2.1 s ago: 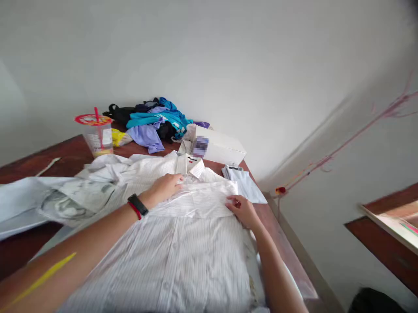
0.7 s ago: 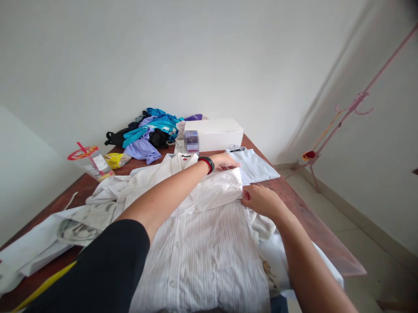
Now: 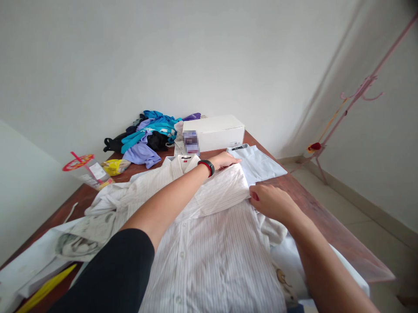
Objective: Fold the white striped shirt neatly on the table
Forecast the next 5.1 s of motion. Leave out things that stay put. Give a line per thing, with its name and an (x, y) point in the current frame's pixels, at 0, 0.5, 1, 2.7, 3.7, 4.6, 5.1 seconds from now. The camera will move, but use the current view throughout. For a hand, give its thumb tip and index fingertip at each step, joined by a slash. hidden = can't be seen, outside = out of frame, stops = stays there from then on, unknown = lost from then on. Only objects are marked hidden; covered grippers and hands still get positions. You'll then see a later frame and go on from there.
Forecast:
white striped shirt: (199, 237) (201, 236) (197, 233) (179, 238) (178, 235) (186, 234) (183, 237)
right hand: (256, 199)/(258, 204) (258, 203)/(261, 208) (259, 185)/(252, 184) (211, 180)/(215, 168) (220, 181)/(224, 169) stops

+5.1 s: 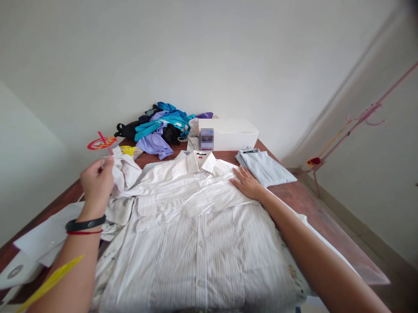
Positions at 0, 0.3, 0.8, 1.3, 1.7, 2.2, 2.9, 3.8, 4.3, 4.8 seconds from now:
left hand: (111, 158)/(114, 164) (77, 154)/(92, 150) (191, 208)/(198, 204) (134, 165)/(147, 164) (173, 199)/(174, 185) (159, 175)/(162, 177) (210, 242)/(214, 226) (190, 203)/(181, 173) (198, 214)/(202, 191) (201, 212)/(204, 195)

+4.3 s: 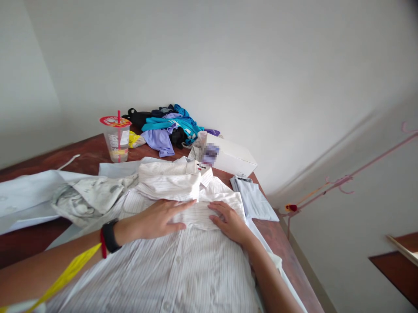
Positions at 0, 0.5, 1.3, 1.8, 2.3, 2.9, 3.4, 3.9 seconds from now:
left hand: (186, 225)/(197, 202) (189, 223)/(195, 206) (186, 224)/(193, 187) (177, 205)/(179, 171) (159, 167)/(139, 138) (177, 211)/(186, 188) (181, 213)/(189, 196) (182, 234)/(190, 187)

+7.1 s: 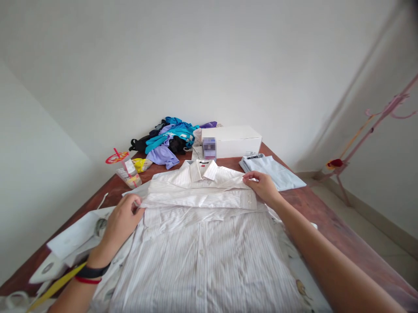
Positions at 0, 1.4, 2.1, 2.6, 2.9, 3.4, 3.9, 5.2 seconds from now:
white striped shirt: (201, 230) (204, 229) (202, 227) (203, 227) (203, 229) (199, 231) (199, 240) (190, 244)
left hand: (141, 206)/(139, 206) (184, 191)/(189, 184) (185, 176)/(183, 181) (184, 180)/(183, 173) (179, 206)/(180, 189) (178, 216)/(172, 191) (181, 221)/(176, 195) (215, 190)/(216, 192)
right hand: (242, 179)/(243, 179) (243, 196)/(241, 183) (247, 195)/(240, 185) (247, 184)/(244, 179) (247, 185)/(245, 179) (247, 189)/(251, 185) (247, 193)/(261, 197) (205, 207)/(205, 200)

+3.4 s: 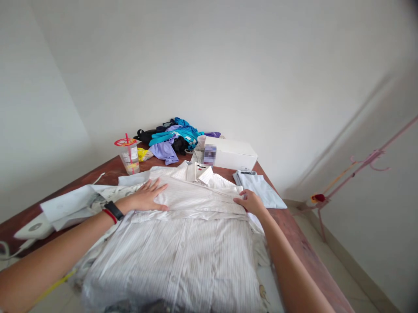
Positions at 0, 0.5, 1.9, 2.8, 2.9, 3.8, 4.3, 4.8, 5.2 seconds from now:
white striped shirt: (183, 228) (181, 235) (172, 237) (167, 241) (168, 242) (176, 239) (171, 241) stops
left hand: (167, 209)/(166, 186) (169, 213)/(169, 189) (206, 192)/(207, 195) (204, 194)/(206, 193) (204, 199)/(206, 192) (204, 200)/(201, 179) (201, 197)/(202, 177) (197, 191)/(201, 181) (197, 218)/(201, 189)
right hand: (235, 200)/(239, 197) (235, 203)/(245, 209) (194, 205)/(196, 199) outside outside outside outside outside outside

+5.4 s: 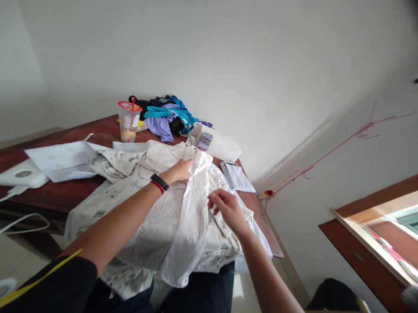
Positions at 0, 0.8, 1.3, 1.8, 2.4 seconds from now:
white striped shirt: (167, 207) (168, 203) (163, 198) stops
left hand: (192, 180)/(196, 166) (191, 185)/(198, 181) (189, 186)/(195, 183) (188, 188)/(193, 185) unknown
right hand: (211, 193)/(209, 201) (196, 160)/(200, 161) (195, 152)/(195, 154) (195, 149)/(196, 150) (188, 172)/(187, 162)

